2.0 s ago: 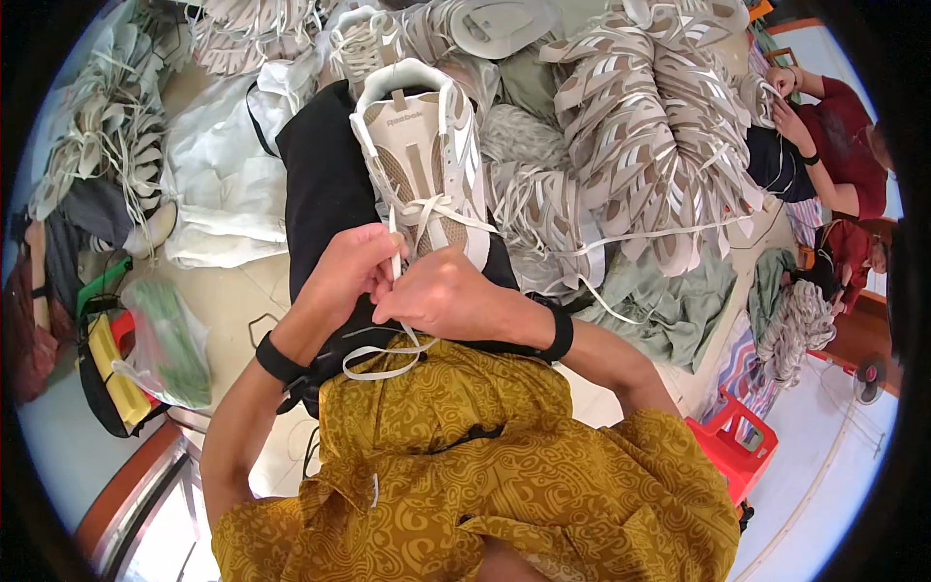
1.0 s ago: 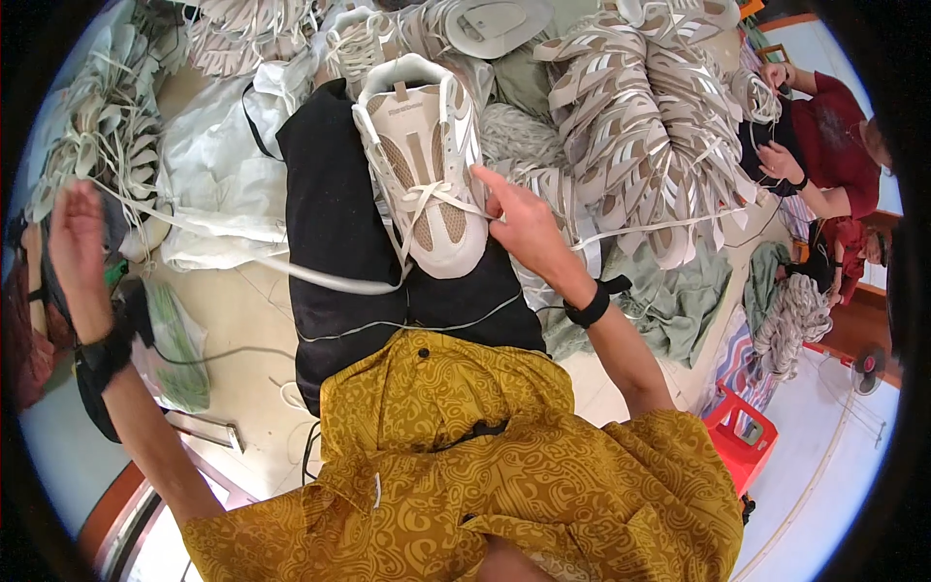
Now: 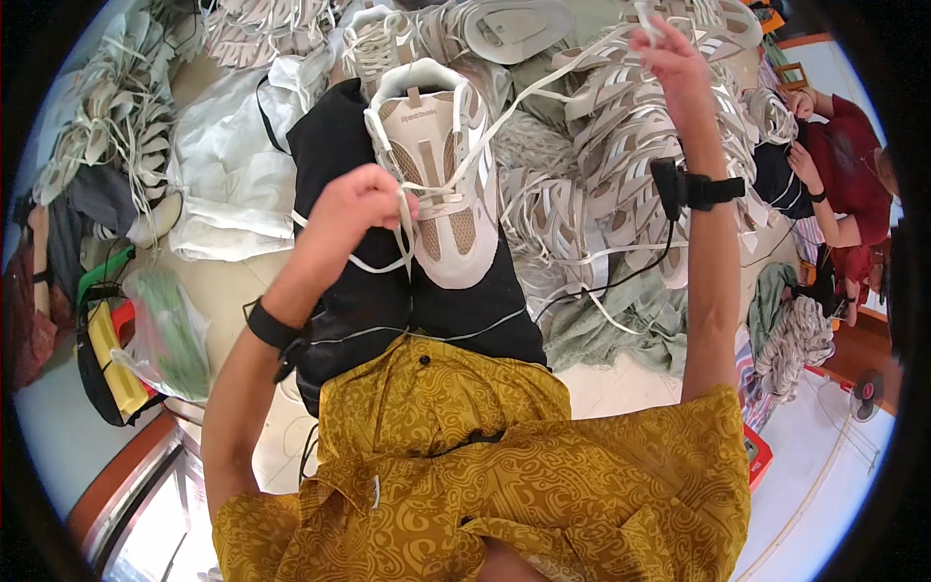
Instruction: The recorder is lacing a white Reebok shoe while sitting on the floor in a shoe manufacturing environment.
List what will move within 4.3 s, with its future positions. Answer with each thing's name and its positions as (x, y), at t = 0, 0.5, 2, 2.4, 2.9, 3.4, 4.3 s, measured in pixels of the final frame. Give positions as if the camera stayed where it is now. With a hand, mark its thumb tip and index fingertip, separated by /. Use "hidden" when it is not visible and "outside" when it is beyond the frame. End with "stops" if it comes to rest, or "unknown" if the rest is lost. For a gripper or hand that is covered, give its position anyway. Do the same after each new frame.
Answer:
left hand: (400, 195)/(399, 200) (239, 64)/(261, 41) (160, 83)/(168, 78) (420, 201)/(426, 186) (397, 202)/(405, 187) (414, 214)/(416, 205) (420, 201)/(415, 195)
right hand: (647, 48)/(647, 18) (557, 133)/(546, 83) (490, 150)/(458, 128) (459, 175)/(432, 158) (466, 175)/(439, 159) (474, 192)/(451, 166) (494, 194)/(474, 143)

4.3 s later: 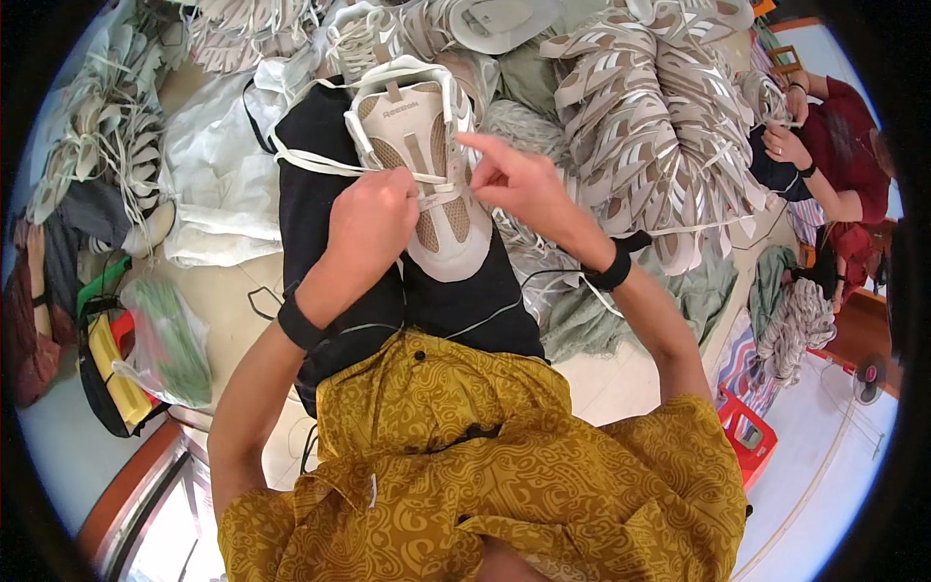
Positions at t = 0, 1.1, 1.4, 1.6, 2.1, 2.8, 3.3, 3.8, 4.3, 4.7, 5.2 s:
white flat shoelace: (429, 185) (419, 184) (393, 183) (393, 177) (401, 163) (391, 143) (396, 144) (405, 148) (408, 143) (409, 148) (401, 143)
left hand: (409, 198)/(404, 192) (385, 203)/(387, 190) (371, 184)/(375, 167) (373, 175)/(381, 158) (380, 152)/(377, 136) (380, 141)/(382, 119) (380, 141)/(386, 119) (385, 138)/(391, 117) (389, 137)/(395, 115) (385, 133)/(386, 117) (387, 136)/(385, 122)
right hand: (484, 187)/(462, 136) (467, 202)/(447, 148) (424, 186)/(380, 153) (414, 179)/(386, 145) (434, 183)/(389, 140) (434, 184)/(371, 142) (431, 185)/(379, 156) (413, 196)/(354, 175) (422, 184)/(374, 156) (423, 198)/(370, 178) (420, 180)/(370, 153)

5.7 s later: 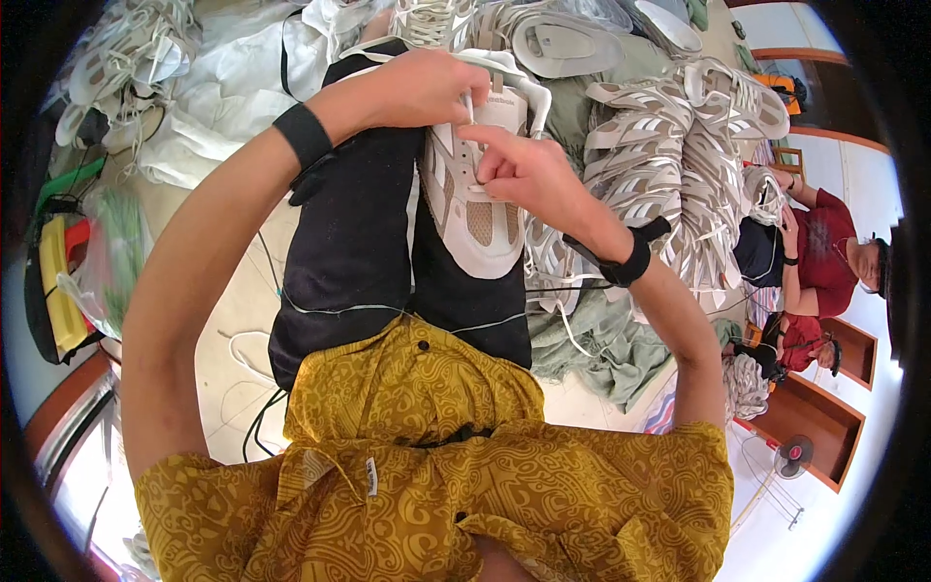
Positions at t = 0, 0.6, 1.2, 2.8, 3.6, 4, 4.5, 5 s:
white flat shoelace: (476, 157) (489, 173) (485, 184) (521, 180) (599, 217) (575, 207) (702, 239) (470, 172)
left hand: (463, 116)/(471, 98) (463, 199)/(466, 176) (446, 187)/(440, 174) (519, 112)/(521, 115) unknown
right hand: (494, 187)/(461, 142) (530, 181)/(528, 127) (524, 186)/(512, 144) (642, 148)/(636, 82) (742, 108)/(745, 58) unknown

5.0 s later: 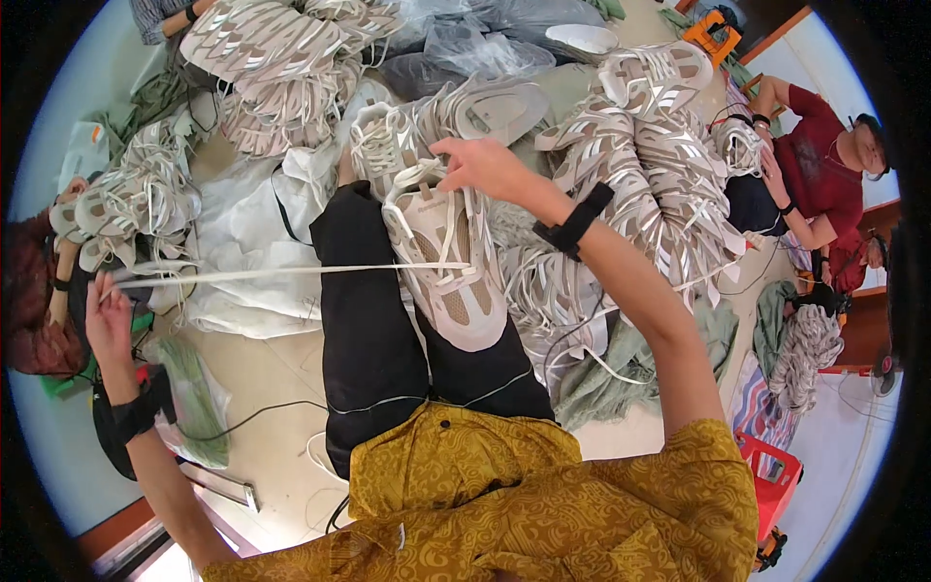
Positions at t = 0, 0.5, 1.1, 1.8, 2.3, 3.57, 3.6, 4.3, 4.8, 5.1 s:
left hand: (94, 281)/(102, 269) (229, 288)/(227, 295) (393, 277)/(389, 272) (376, 265)/(376, 259) (368, 265)/(372, 259) (340, 267)/(340, 262) (338, 267)/(338, 261) (308, 261)/(307, 257) (381, 310)/(393, 268) (435, 349)/(447, 311)
right hand: (447, 185)/(436, 151) (459, 161)/(446, 139) (722, 113)/(705, 90) (458, 247)/(436, 247) (471, 243)/(444, 241) (481, 238)/(484, 236) (481, 237)/(484, 236) (473, 246)/(479, 247) (467, 270)/(457, 233) (465, 265)/(443, 219)

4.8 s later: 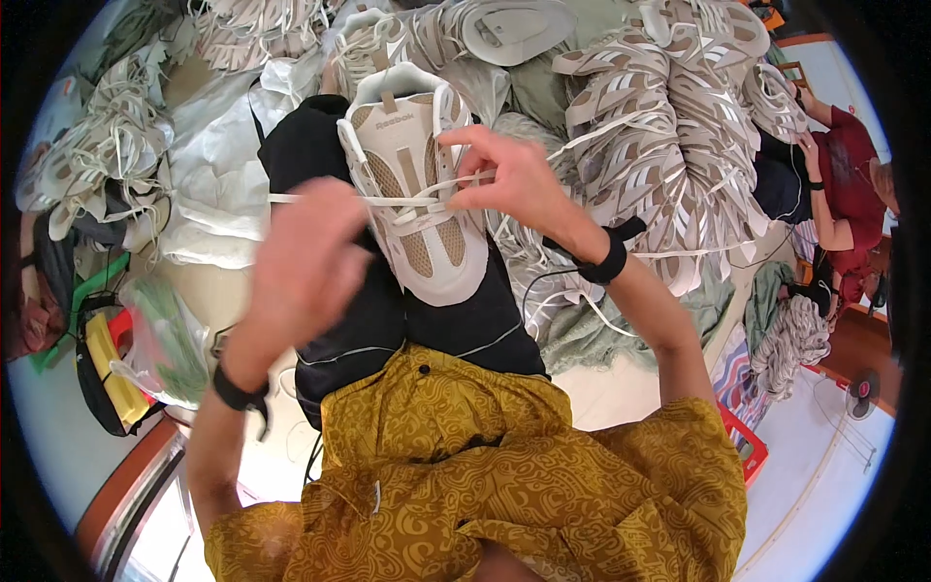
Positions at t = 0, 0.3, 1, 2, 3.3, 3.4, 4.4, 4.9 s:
white flat shoelace: (416, 202) (416, 205) (417, 201) (421, 196) (423, 191) (423, 190) (448, 198) (426, 326)
left hand: (347, 255)/(361, 207) (414, 297)/(429, 256) (339, 208)/(335, 203) (316, 217)/(316, 212) (221, 176)/(231, 161) (217, 169)/(231, 149) (55, 281)/(45, 262) unknown
right hand: (456, 205)/(446, 158) (453, 197)/(429, 141) (448, 162)/(438, 154) (468, 158)/(459, 155) (666, 97)/(674, 96) (672, 99)/(682, 101) (782, 126)/(776, 113) (843, 211)/(842, 194)

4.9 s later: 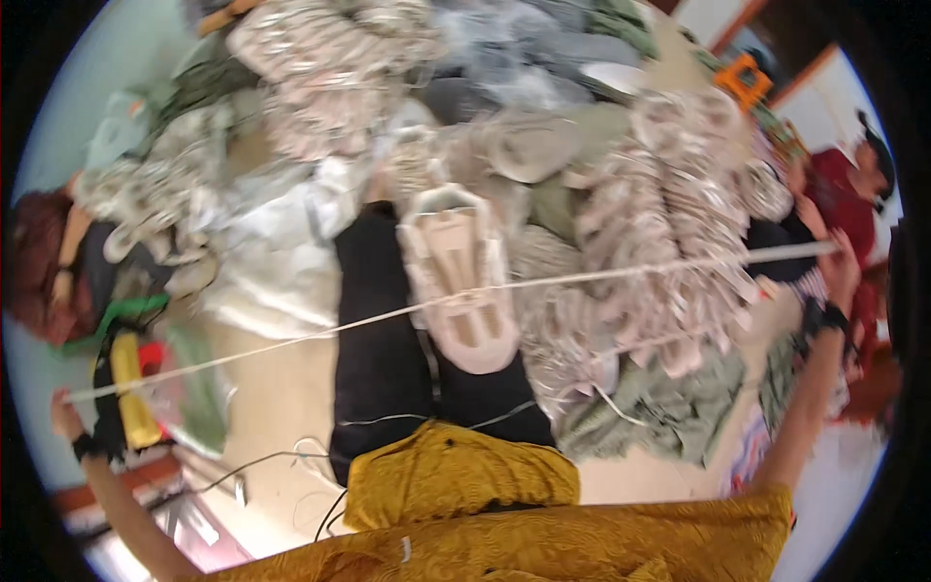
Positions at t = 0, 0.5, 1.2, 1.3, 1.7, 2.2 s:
white flat shoelace: (463, 295) (337, 301) (472, 305) (466, 306) (472, 303) (477, 297)
left hand: (63, 363)/(65, 357) (78, 377)/(82, 373) (387, 19)/outside (407, 18)/outside outside outside
right hand: (841, 259)/(838, 243) (871, 235)/(869, 225) (505, 141)/(464, 38) (488, 138)/(442, 38) (470, 109)/(429, 54) (440, 107)/(434, 84)

